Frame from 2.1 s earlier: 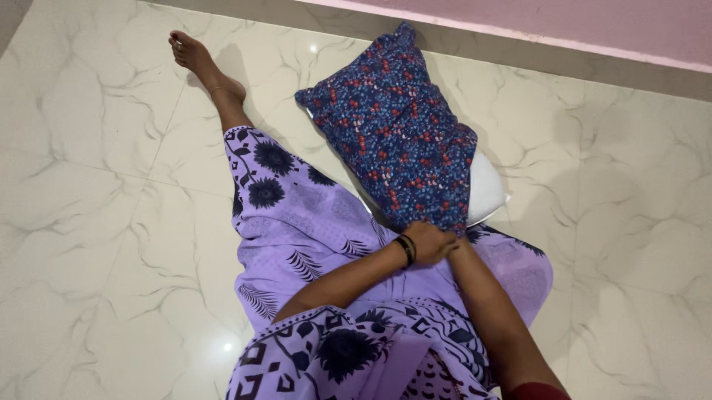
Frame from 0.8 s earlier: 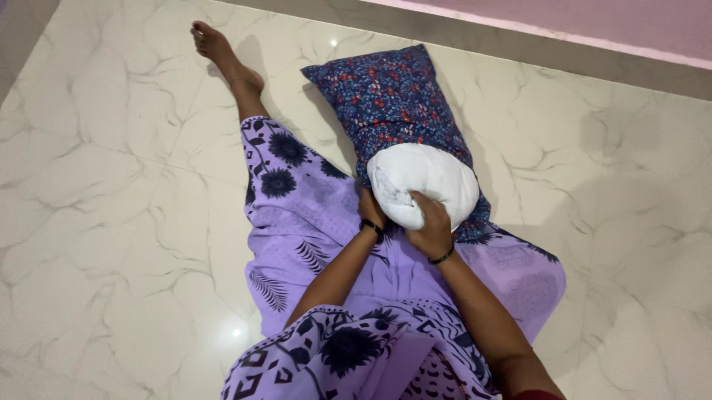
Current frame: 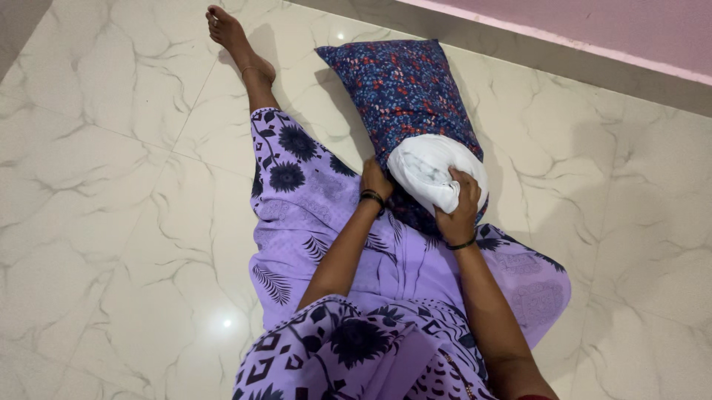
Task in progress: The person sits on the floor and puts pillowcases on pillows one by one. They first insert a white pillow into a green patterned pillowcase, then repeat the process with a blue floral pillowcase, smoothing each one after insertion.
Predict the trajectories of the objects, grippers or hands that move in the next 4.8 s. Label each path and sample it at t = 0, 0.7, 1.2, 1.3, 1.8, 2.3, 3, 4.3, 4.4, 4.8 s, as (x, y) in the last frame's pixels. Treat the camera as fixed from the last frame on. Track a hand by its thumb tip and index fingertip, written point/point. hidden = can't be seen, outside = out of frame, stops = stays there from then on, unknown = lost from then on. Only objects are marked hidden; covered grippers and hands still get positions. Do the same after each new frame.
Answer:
blue floral pillowcase: (403, 102) (386, 145) (393, 121) (394, 120) (393, 129) (400, 138) (416, 138) (440, 142) stops
white pillow: (434, 170) (460, 189) (426, 197) (429, 196) hidden hidden hidden (534, 159) (535, 160) (531, 165)
left hand: (388, 174)/(377, 160) (407, 282)/(394, 278) (387, 203)/(380, 170) (398, 201)/(405, 167) (459, 194)/(466, 194) (487, 215)/(498, 205) (429, 210)/(449, 191) (403, 92)/(383, 70) (391, 84)/(369, 67) (379, 80)/(368, 77)
right hand: (438, 198)/(453, 169) (393, 204)/(386, 182) (422, 196)/(425, 183) (429, 201)/(441, 179) (434, 184)/(447, 175) (475, 176)/(483, 165) (495, 180)/(509, 174) (446, 140)/(460, 119) stops

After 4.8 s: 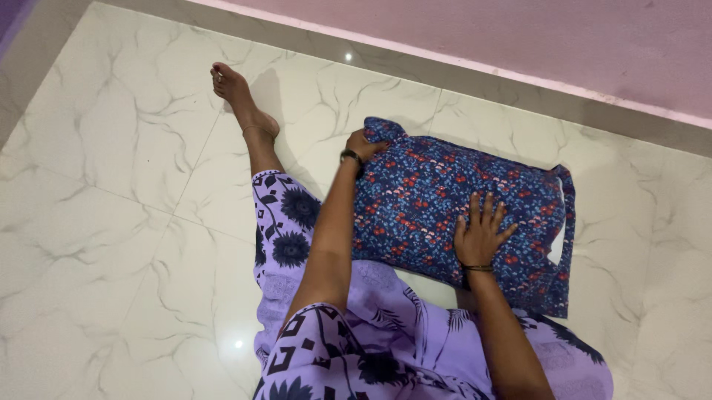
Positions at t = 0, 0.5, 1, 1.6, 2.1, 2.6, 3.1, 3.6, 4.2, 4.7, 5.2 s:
blue floral pillowcase: (458, 211) (457, 213) (455, 215) (461, 209) (455, 217) (451, 218) (446, 200) (445, 207) (459, 258) (456, 248) (453, 243)
white pillow: (556, 244) (555, 247) (565, 251) (572, 239) (564, 241) (562, 243) (547, 230) (550, 240) (558, 237) (564, 234) (564, 231)
left hand: (387, 145)/(375, 139) (366, 128)/(338, 117) (390, 200)/(371, 172) (352, 221)/(341, 219) (346, 226)/(336, 225) (454, 258)/(451, 208) (446, 232)/(442, 188) (428, 213)/(429, 190) (444, 240)/(429, 204) (435, 232)/(423, 195) (433, 243)/(425, 195)
right hand: (461, 217)/(477, 194) (460, 218)/(477, 195) (460, 221)/(475, 200) (386, 310)/(388, 300) (413, 313)/(431, 311) (458, 235)/(474, 204) (456, 219)/(471, 191) (433, 254)/(438, 229) (458, 275)/(466, 240) (462, 224)/(484, 196) (462, 223)/(487, 198)

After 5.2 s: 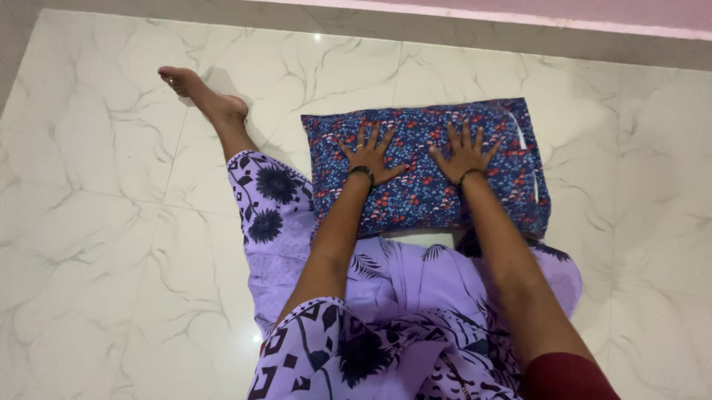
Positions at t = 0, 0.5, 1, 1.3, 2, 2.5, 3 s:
white pillow: (521, 136) (526, 140) (526, 125) (535, 135) (524, 129) (524, 148) (527, 143)
left hand: (407, 171)/(393, 129) (405, 179)/(393, 128) (408, 174)/(392, 132) (407, 173)/(391, 131) (407, 175)/(390, 133) (402, 173)/(379, 142) (346, 153)/(314, 145)
right hand: (430, 148)/(451, 121) (403, 147)/(414, 116) (463, 115)/(482, 100) (477, 97)/(499, 86) (494, 137)/(518, 126) (432, 169)/(443, 143) (438, 164)/(450, 139)

